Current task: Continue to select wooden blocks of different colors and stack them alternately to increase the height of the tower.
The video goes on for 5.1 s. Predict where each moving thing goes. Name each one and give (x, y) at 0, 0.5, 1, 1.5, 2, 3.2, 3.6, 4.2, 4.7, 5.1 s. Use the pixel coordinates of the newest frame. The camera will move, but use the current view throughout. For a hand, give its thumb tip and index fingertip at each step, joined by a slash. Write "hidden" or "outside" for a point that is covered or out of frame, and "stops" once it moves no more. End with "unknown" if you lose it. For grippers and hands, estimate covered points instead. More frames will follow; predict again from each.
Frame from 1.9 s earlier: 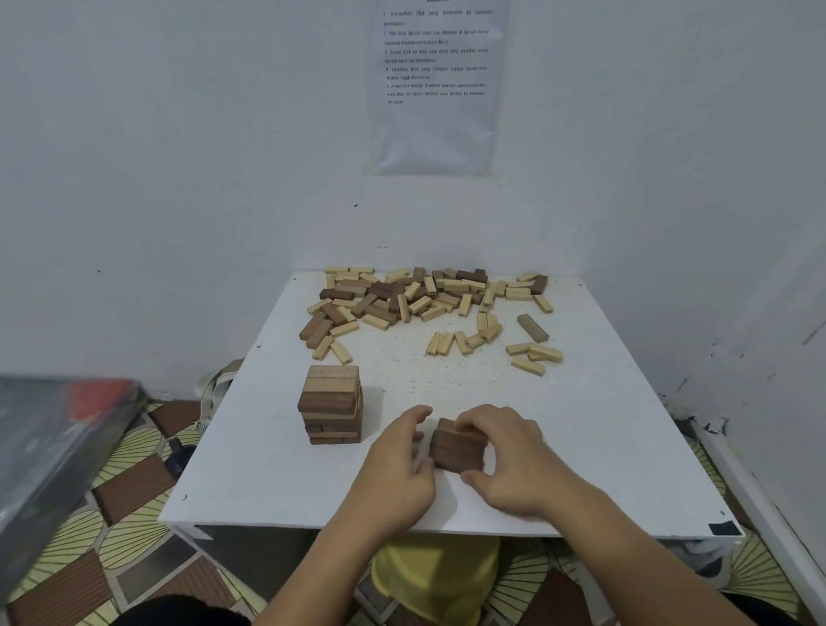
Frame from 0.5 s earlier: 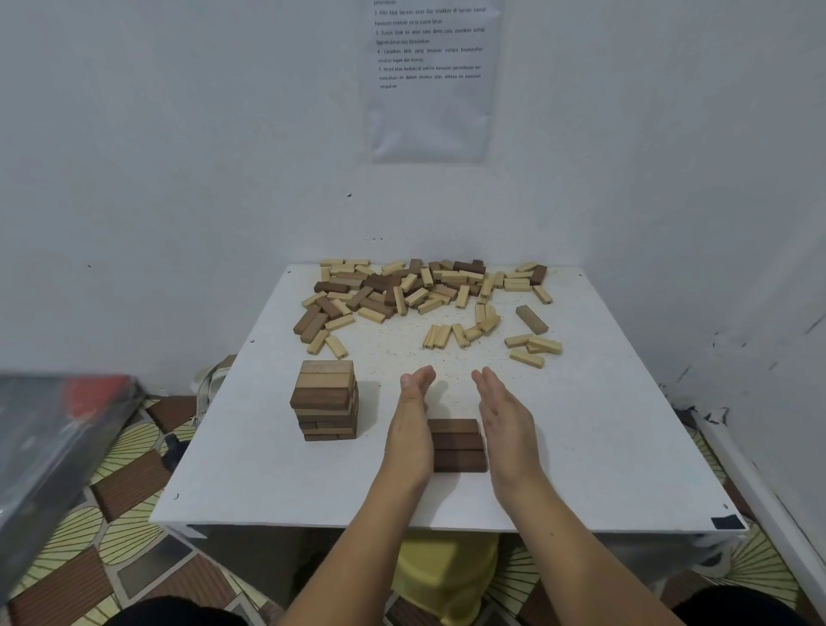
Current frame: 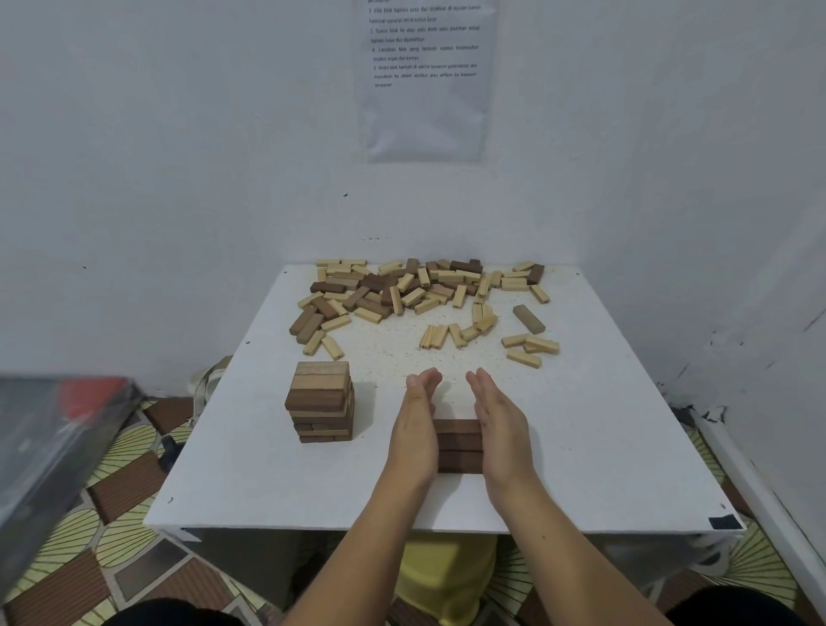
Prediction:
row of three dark brown wooden blocks: (458, 445) (458, 444) (461, 444) (435, 408) (320, 365) (322, 378) stops
left hand: (417, 372)/(439, 368) (453, 468)/(449, 401) (445, 463)/(445, 438) (429, 435)/(430, 372) (303, 389)/(305, 335) (304, 398)/(306, 354) (301, 401)/(305, 355) (303, 407)/(317, 342) stops
right hand: (481, 379)/(466, 369) (472, 472)/(466, 403) (469, 462)/(461, 412) (453, 437)/(437, 386) (329, 387)/(319, 352) (327, 399)/(319, 364) (325, 400)/(318, 366) (327, 399)/(320, 356) stops

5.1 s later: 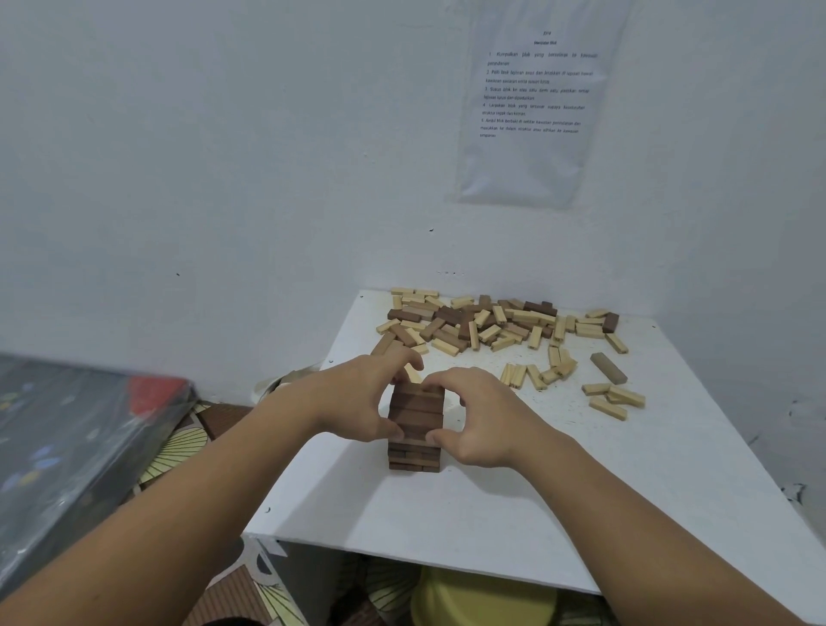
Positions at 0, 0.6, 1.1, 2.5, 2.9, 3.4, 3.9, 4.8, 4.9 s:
dark brown wooden block: (539, 308) (539, 308) (539, 308) (590, 329) (578, 426) (562, 460) stops
brown wooden block: (609, 323) (609, 323) (609, 323) (630, 314) (624, 416) (588, 461) (590, 459) (582, 462) (582, 463)
grayish tan wooden block: (608, 368) (608, 368) (608, 368) (608, 368) (608, 368) (608, 368) (604, 363) (591, 460) (592, 461)
left hand: (402, 431)/(420, 365) (399, 434)/(416, 364) (517, 364)/(516, 333) (599, 337)/(586, 321) (592, 443)/(583, 390) (580, 486)/(560, 423) (594, 487)/(579, 411) (587, 488)/(567, 414) (584, 487)/(566, 415)
right hand: (428, 430)/(419, 383) (427, 433)/(418, 384) (563, 399)/(545, 375) (616, 318)/(625, 309) (615, 437)/(611, 394) (589, 470)/(592, 457) (611, 365)/(601, 360) (599, 451)/(593, 442) (594, 460)/(586, 439)

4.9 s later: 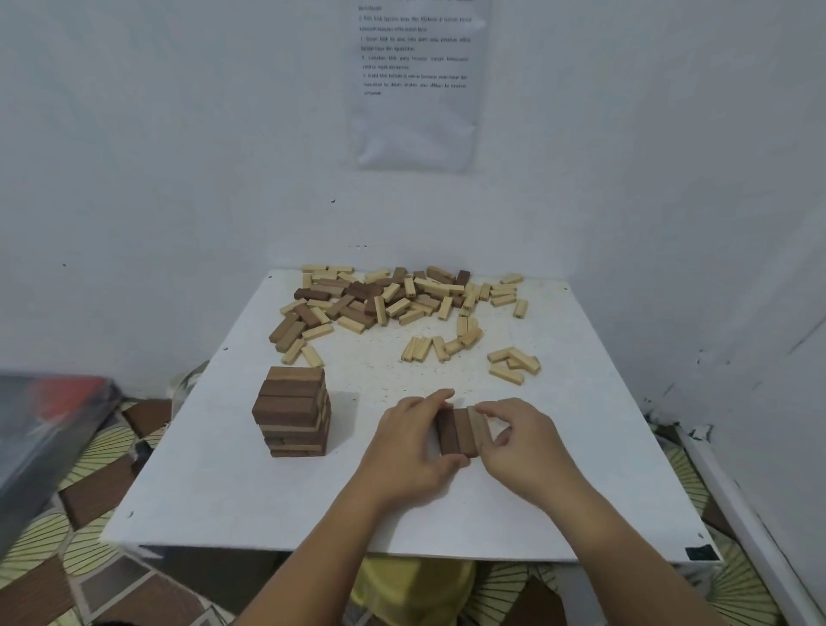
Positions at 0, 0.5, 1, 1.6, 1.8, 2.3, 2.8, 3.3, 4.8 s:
dark brown wooden block: (448, 432) (445, 433) (436, 444) (432, 451) (432, 468) (447, 469) (443, 470) stops
brown wooden block: (465, 432) (462, 433) (452, 439) (442, 439) (432, 450) (447, 449) (442, 451) stops
grayish tan wooden block: (480, 428) (478, 429) (467, 431) (451, 427) (428, 433) (446, 433) (442, 433) stops
left hand: (464, 456)/(452, 386) (463, 458)/(447, 383) (475, 474)/(441, 397) (403, 455)/(407, 397) (401, 442)/(405, 403) (406, 387)/(417, 373) (412, 386)/(423, 373) (425, 413)/(414, 378) (409, 479)/(399, 411)
right hand: (476, 429)/(472, 408) (476, 453)/(455, 387) (472, 452)/(439, 400) (431, 462)/(437, 418) (437, 475)/(419, 424) (459, 399)/(458, 382) (474, 401)/(465, 378) (451, 432)/(463, 384) (425, 497)/(469, 415)

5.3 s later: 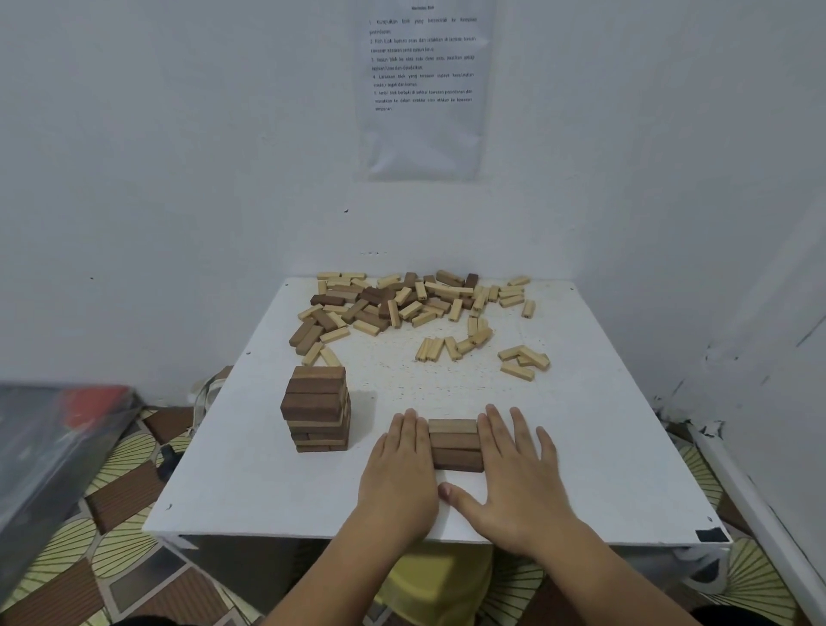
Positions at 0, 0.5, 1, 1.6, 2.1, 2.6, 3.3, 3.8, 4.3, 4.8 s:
dark brown wooden block: (457, 459) (461, 461) (463, 460) (461, 460) (457, 459) (461, 459) (398, 472) (367, 506) (396, 479) (410, 473)
brown wooden block: (456, 441) (459, 442) (459, 442) (456, 442) (456, 441) (456, 442) (404, 434) (382, 459) (410, 458) (420, 455)
grayish tan wooden block: (453, 426) (460, 427) (453, 427) (455, 426) (455, 426) (455, 427) (422, 430) (418, 402) (427, 412) (431, 438)
left hand: (429, 467)/(418, 406) (455, 463)/(452, 400) (448, 443)/(432, 388) (437, 454)/(428, 408) (439, 455)/(428, 397) (442, 459)/(437, 437) (381, 388)/(395, 341) (381, 475)/(385, 431) (394, 469)/(403, 454) (388, 487)/(409, 439)
right hand: (443, 477)/(484, 408) (476, 468)/(471, 398) (466, 475)/(483, 399) (452, 471)/(483, 408) (463, 471)/(486, 400) (467, 463)/(457, 429) (427, 410)/(421, 408) (425, 403)/(413, 392) (445, 422)/(416, 413) (463, 444)/(428, 433)

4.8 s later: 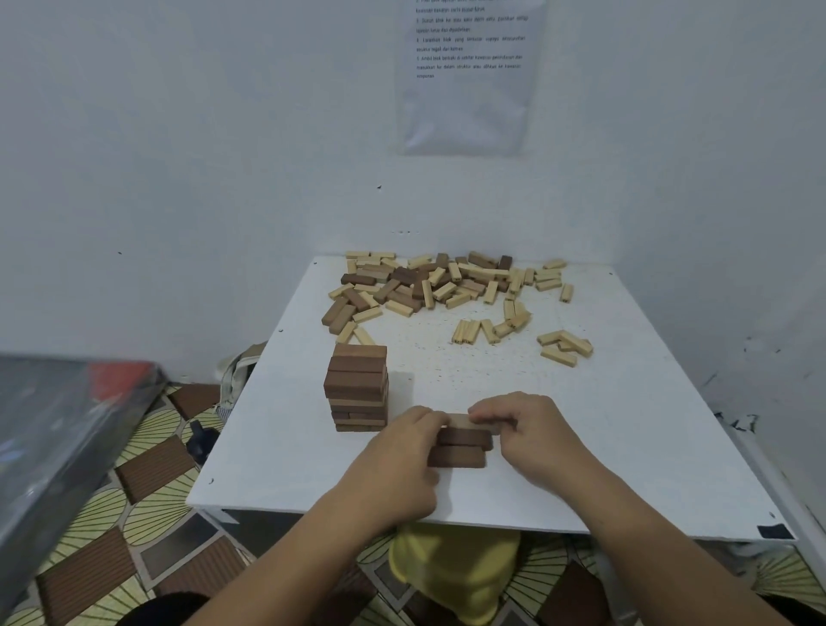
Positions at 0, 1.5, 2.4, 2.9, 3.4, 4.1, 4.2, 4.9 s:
dark brown wooden block: (457, 457) (483, 457) (478, 458) (487, 456) stops
brown wooden block: (465, 439) (481, 438) (472, 437) (485, 436) stops
left hand: (432, 470)/(452, 422) (447, 393)/(448, 374) (464, 446)/(460, 396) (455, 390)/(449, 372) (465, 456)/(470, 389) (464, 451)/(466, 423) (466, 451)/(466, 421) (473, 474)/(465, 420)
right hand: (506, 429)/(470, 416) (507, 387)/(490, 371) (489, 438)/(497, 384) (502, 385)/(493, 370) (496, 449)/(487, 390) (482, 460)/(485, 399) (481, 460)/(483, 411) (495, 469)/(492, 410)

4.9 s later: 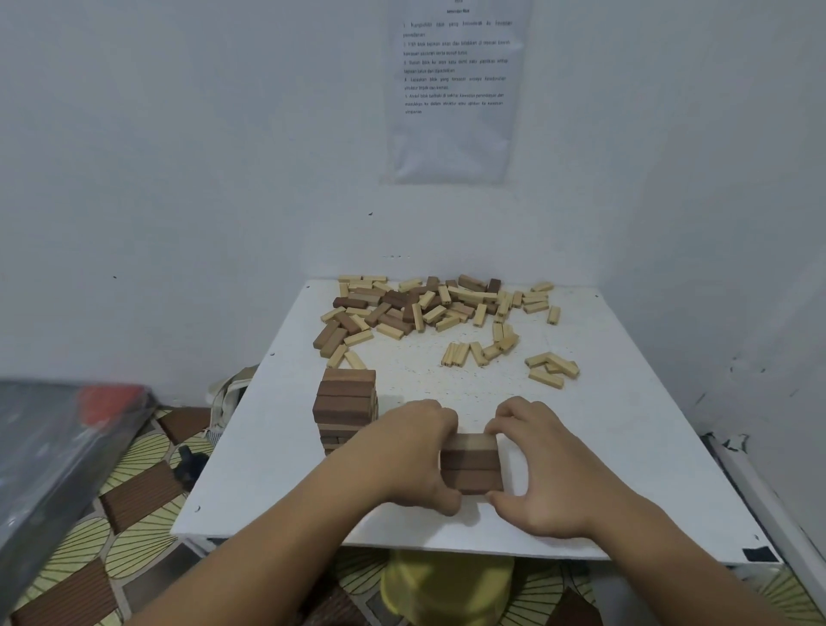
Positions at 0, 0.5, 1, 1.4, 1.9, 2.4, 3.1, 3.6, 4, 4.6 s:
dark brown wooden block: (471, 481) (340, 377) (335, 391) (336, 395) (335, 396) (337, 397) (339, 399) (338, 399) (335, 402) (350, 398)
brown wooden block: (470, 459) (345, 358) (341, 375) (342, 379) (341, 380) (343, 381) (344, 382) (343, 382) (338, 381) (351, 381)
grayish tan wooden block: (470, 441) (346, 342) (342, 363) (342, 366) (343, 368) (344, 367) (345, 368) (344, 368) (338, 368) (351, 367)
left hand: (460, 498)/(452, 443) (328, 392)/(343, 334) (323, 402)/(341, 358) (325, 405)/(341, 359) (326, 409)/(340, 364) (326, 408)/(341, 362) (336, 414)/(343, 371) (334, 415)/(341, 374) (341, 379)/(342, 325) (306, 334)/(346, 334)
right hand: (481, 493)/(479, 433) (357, 393)/(366, 339) (356, 403)/(367, 365) (353, 408)/(365, 366) (354, 410)/(367, 369) (354, 411)/(365, 368) (348, 419)/(366, 381) (347, 420)/(368, 387) (338, 380)/(380, 312) (372, 330)/(367, 327)

